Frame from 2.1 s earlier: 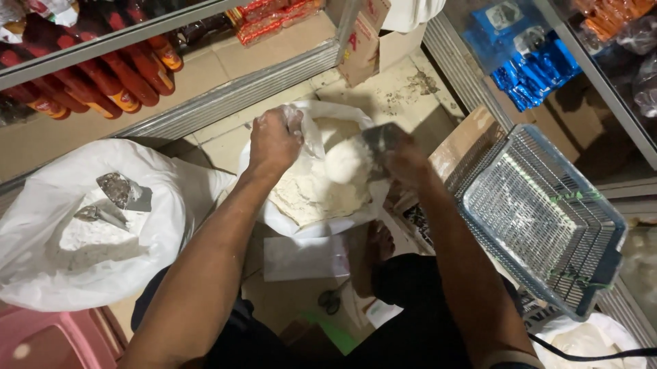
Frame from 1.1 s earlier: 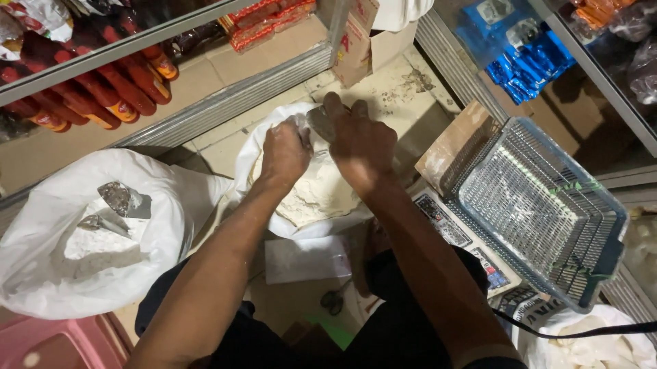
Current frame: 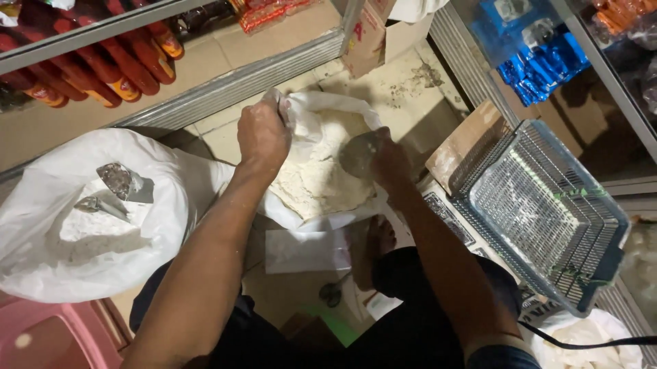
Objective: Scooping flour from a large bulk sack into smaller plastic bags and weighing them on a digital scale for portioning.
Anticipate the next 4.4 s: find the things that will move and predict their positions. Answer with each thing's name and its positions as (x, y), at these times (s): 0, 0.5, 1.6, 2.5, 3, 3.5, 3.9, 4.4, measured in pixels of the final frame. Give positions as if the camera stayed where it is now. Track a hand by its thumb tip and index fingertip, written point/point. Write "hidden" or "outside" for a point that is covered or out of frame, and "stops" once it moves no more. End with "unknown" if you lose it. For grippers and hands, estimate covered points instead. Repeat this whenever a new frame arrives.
metal flour scoop: (358, 154) (343, 155) (338, 110) (362, 165) (328, 173) (354, 163) (373, 129) (336, 115)
small clear plastic bag of flour: (302, 124) (309, 128) (328, 133) (312, 146) (309, 135) (317, 136) (320, 142) (325, 143)
left hand: (285, 104)/(281, 112) (291, 107)/(286, 116) (316, 122)/(313, 132) (293, 128)/(294, 130) (292, 113)/(290, 123) (299, 115)/(301, 119) (305, 120)/(306, 131) (313, 128)/(310, 141)
right hand: (376, 157)/(376, 136) (353, 167)/(350, 149) (361, 125)/(352, 93) (375, 160)/(379, 142) (338, 192)/(339, 169) (371, 170)/(375, 144) (397, 134)/(403, 103) (359, 132)/(352, 110)

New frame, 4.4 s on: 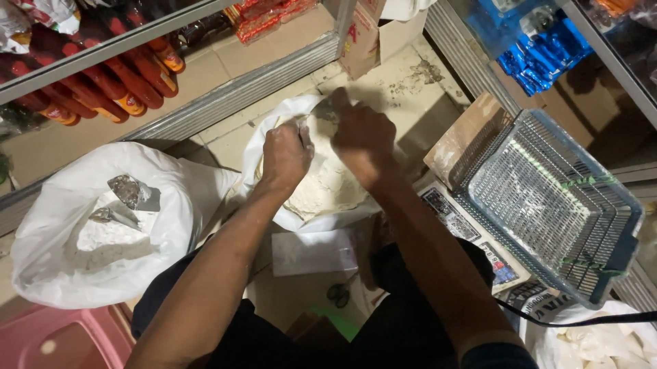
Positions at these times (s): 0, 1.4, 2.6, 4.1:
metal flour scoop: (324, 114) (351, 159) (354, 164) (312, 126)
small clear plastic bag of flour: (316, 141) (303, 150) (306, 146) (307, 144)
left hand: (304, 128)/(302, 141) (276, 135)/(276, 138) (281, 131)/(282, 139) (289, 145)/(284, 137)
right hand: (348, 129)/(341, 107) (365, 164)/(364, 145) (368, 171)/(369, 148) (333, 133)/(317, 103)

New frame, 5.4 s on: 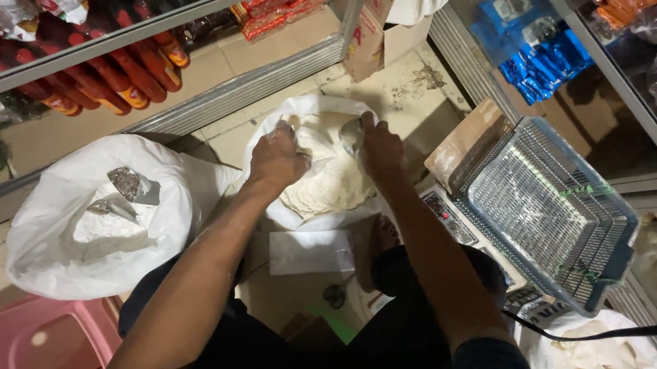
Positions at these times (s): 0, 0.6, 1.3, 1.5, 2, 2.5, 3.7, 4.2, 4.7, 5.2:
metal flour scoop: (351, 135) (355, 160) (334, 134) (320, 138) (351, 157) hidden hidden hidden (374, 179) (374, 179)
small clear plastic bag of flour: (314, 146) (317, 149) (316, 150) (317, 154) (321, 149) (323, 154) (316, 157) (312, 153) (331, 129) (340, 122)
left hand: (301, 156)/(292, 140) (294, 147)/(290, 145) (297, 153)/(287, 136) (295, 151)/(283, 132) (301, 151)/(286, 135) (305, 153)/(292, 144) (298, 151)/(291, 146) (292, 138)/(283, 131) (329, 186)/(324, 134) (325, 172)/(326, 149)
right hand: (367, 142)/(367, 120) (363, 172)/(365, 149) (346, 138)/(339, 121) (348, 145)/(330, 119) (356, 154)/(350, 144) (355, 164)/(355, 157) (356, 169)/(354, 157) (335, 165)/(338, 153) (352, 126)/(357, 122) (368, 117)/(372, 118)

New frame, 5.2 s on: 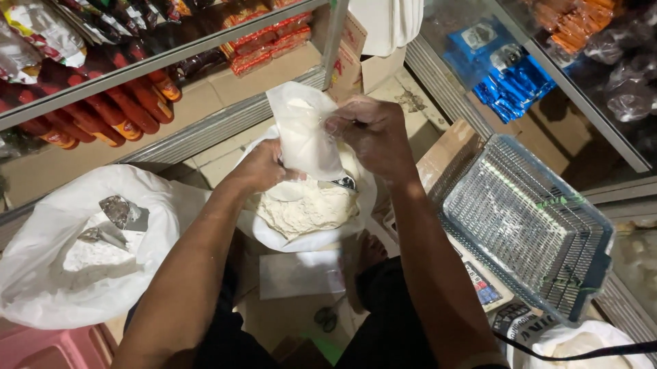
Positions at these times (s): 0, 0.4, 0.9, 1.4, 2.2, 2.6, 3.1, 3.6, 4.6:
small clear plastic bag of flour: (307, 133) (302, 132) (309, 147) (295, 140) (315, 148) (323, 155) (336, 158) (477, 175) (481, 224)
left hand: (300, 181)/(301, 161) (272, 173)/(275, 167) (275, 145)/(289, 148) (291, 168)/(313, 162) (257, 118)/(271, 131) (293, 137)/(295, 129) (313, 135)/(314, 128) (462, 139)/(475, 124) (478, 205)/(475, 193)
right hand: (325, 125)/(328, 126) (318, 124)/(322, 127) (321, 130)/(320, 135) (307, 136)/(310, 144) (333, 148)/(332, 154) (344, 154)/(344, 160) (358, 178)/(358, 163) (522, 195)/(521, 198) (507, 231)/(505, 231)

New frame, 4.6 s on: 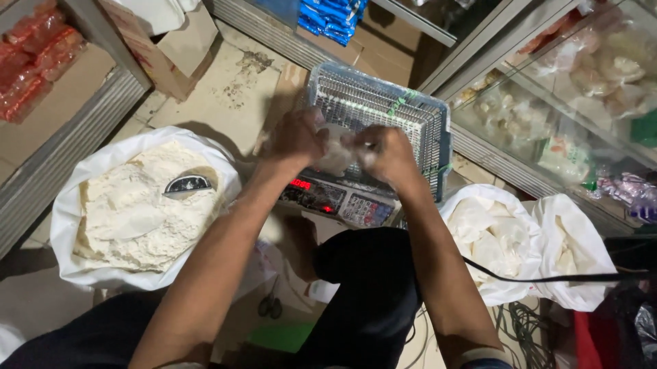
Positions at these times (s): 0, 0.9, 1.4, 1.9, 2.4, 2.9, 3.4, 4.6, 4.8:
metal flour scoop: (189, 186) (189, 186) (172, 188) (143, 181) (183, 119) (358, 102) (336, 123) (368, 122) (371, 121)
small clear plastic bag of flour: (335, 150) (296, 155) (313, 146) (313, 146) (313, 146) (326, 148) (311, 148) (327, 141) (327, 141)
left hand: (323, 135)/(319, 124) (203, 144)/(201, 146) (124, 198)/(127, 191) (125, 199)/(124, 189) (125, 176)/(127, 145) (307, 163)/(304, 138) (301, 163)/(304, 160) (245, 144)/(250, 131) (248, 146)/(253, 132)
right hand: (345, 146)/(348, 146) (287, 124)/(281, 121) (185, 197)/(181, 176) (180, 152)/(168, 152) (219, 113)/(203, 89) (413, 56)/(400, 64) (361, 127)/(360, 96) (383, 116)/(388, 98) (389, 114)/(395, 102)

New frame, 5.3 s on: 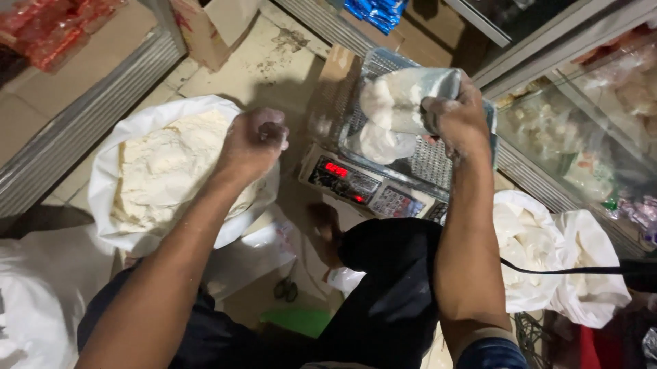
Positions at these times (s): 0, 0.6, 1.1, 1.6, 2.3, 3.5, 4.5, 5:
metal flour scoop: (413, 99) (220, 112) (215, 96) (464, 93) (417, 124) (440, 119) (237, 110) (193, 117)
left hand: (279, 131)/(284, 120) (179, 160)/(175, 150) (179, 162)/(179, 153) (313, 139)/(322, 129) (366, 141)/(369, 111) (313, 120)/(320, 110) (174, 113)/(172, 108) (178, 132)/(175, 124)
right hand: (430, 104)/(437, 87) (237, 117)/(228, 92) (250, 96)/(228, 65) (486, 98)/(495, 63) (430, 137)/(446, 101) (451, 119)/(457, 98) (262, 104)/(252, 87) (192, 131)/(177, 75)

